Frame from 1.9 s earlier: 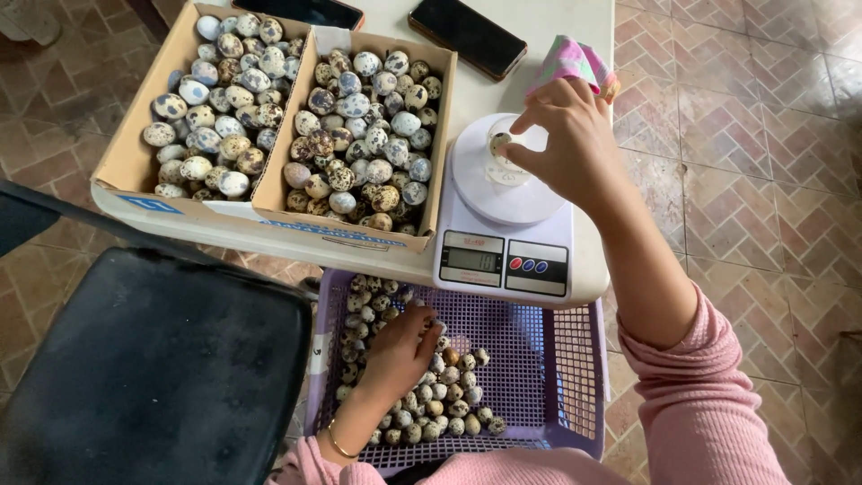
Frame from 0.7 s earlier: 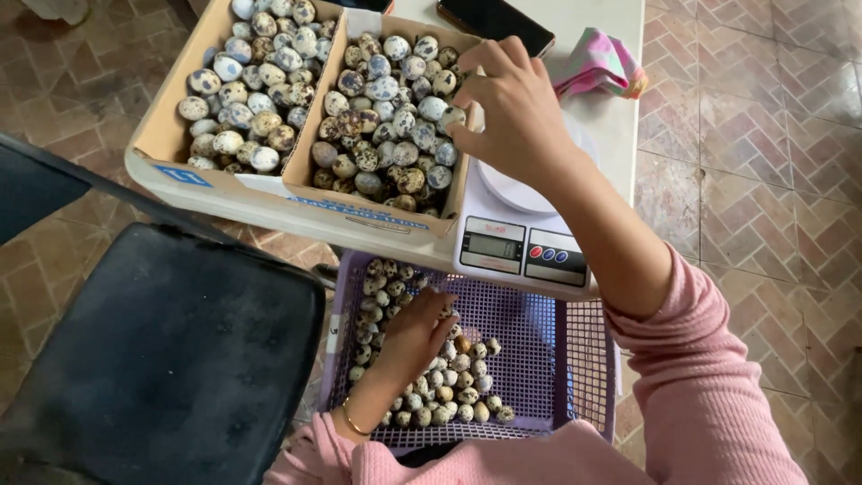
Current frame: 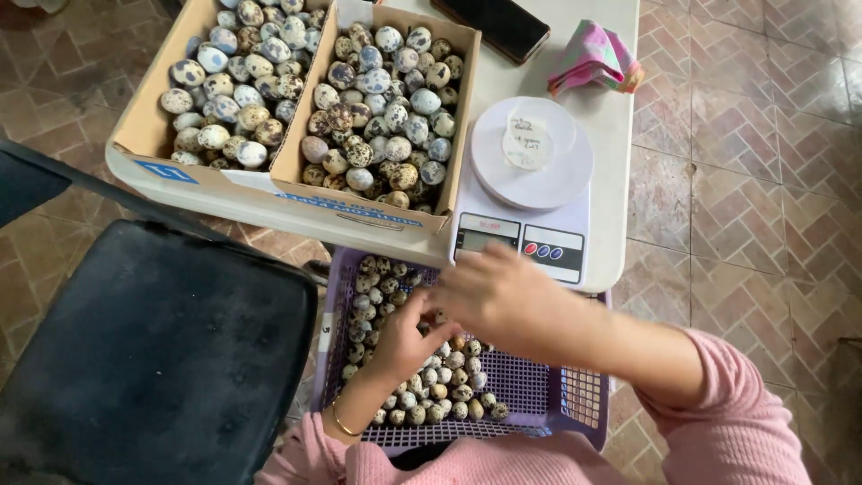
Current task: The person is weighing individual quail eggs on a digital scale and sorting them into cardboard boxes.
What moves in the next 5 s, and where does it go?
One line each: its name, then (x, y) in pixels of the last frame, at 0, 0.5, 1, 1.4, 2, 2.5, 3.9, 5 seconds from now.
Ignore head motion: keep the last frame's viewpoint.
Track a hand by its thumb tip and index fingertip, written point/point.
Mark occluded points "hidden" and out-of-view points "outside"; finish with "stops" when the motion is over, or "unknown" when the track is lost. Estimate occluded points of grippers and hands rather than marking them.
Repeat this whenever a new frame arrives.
dark-spotted cream quail egg: (438, 317) (451, 308) (561, 125) (531, 130) (537, 120) stops
left hand: (466, 321)/(449, 291) (468, 340)/(467, 291) (454, 319)/(458, 307) (450, 322)/(458, 308) (450, 322)/(453, 313) (460, 333)/(457, 326) (421, 324)/(426, 325) (438, 340)/(433, 326)
right hand: (448, 309)/(441, 296) (462, 337)/(460, 331) (558, 137)/(563, 108) (535, 141)/(537, 123) (551, 202)/(556, 182) (488, 348)/(490, 346) (493, 333)/(491, 329) (485, 334)/(483, 337)

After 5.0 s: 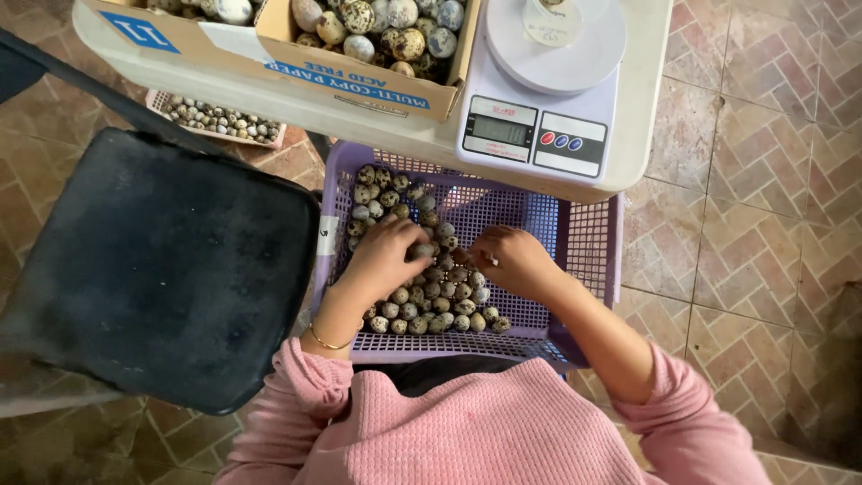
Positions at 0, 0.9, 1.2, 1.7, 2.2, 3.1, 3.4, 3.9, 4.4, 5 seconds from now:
left hand: (429, 259)/(424, 245) (393, 216)/(405, 215) (397, 220)/(407, 219) (431, 237)/(436, 252) (421, 236)/(407, 239) (419, 237)/(404, 239) (419, 238)/(401, 240) (415, 234)/(400, 237) (413, 233)/(396, 237) (412, 233)/(393, 240)
right hand: (478, 255)/(476, 259) (414, 205)/(425, 195) (424, 222)/(434, 209) (424, 249)/(423, 229) (515, 249)/(508, 219) outside outside outside (531, 10)/outside outside

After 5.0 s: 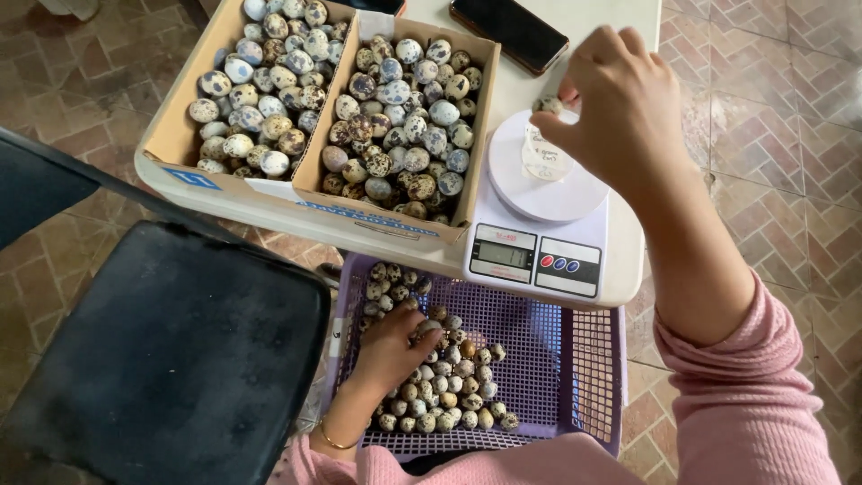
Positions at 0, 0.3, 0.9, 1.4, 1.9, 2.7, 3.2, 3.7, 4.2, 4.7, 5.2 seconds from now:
dark-spotted cream quail egg: (548, 108) (452, 87) (459, 90) stops
gray quail egg: (428, 330) (427, 330) (426, 328) (428, 330) (437, 334) (553, 199) (551, 152) stops
left hand: (437, 332)/(419, 339) (437, 332)/(421, 331) (434, 330)/(419, 327) (436, 334)/(420, 335) (453, 337)/(448, 339) (439, 348)/(455, 346) (444, 343)/(447, 312) stops
right hand: (535, 114)/(576, 105) (448, 94)/(468, 77) (489, 86)/(491, 87) (562, 171)/(567, 161) (475, 311)/(476, 303) (563, 217)/(560, 193) (554, 164)/(559, 146) (642, 165)/(646, 143) (656, 268)/(664, 266) (666, 266)/(671, 260) (663, 262)/(668, 257)

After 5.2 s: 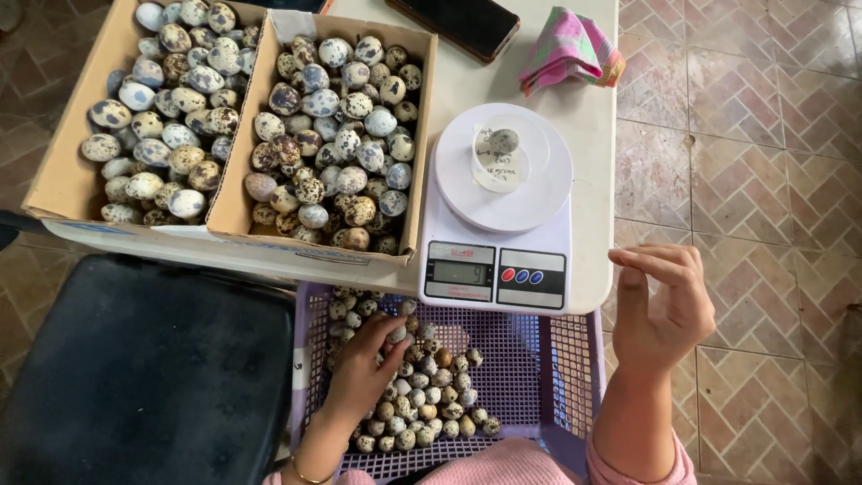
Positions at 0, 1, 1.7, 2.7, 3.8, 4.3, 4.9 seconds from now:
gray quail egg: (504, 141) (504, 141) (504, 141) (504, 141) (507, 131) (211, 152) (143, 201)
right hand: (622, 265)/(625, 262) (612, 264)/(615, 259) (607, 269)/(612, 262) (509, 151)/(529, 144) (497, 146)/(518, 131) (205, 158)/(212, 144) (160, 194)/(139, 194)

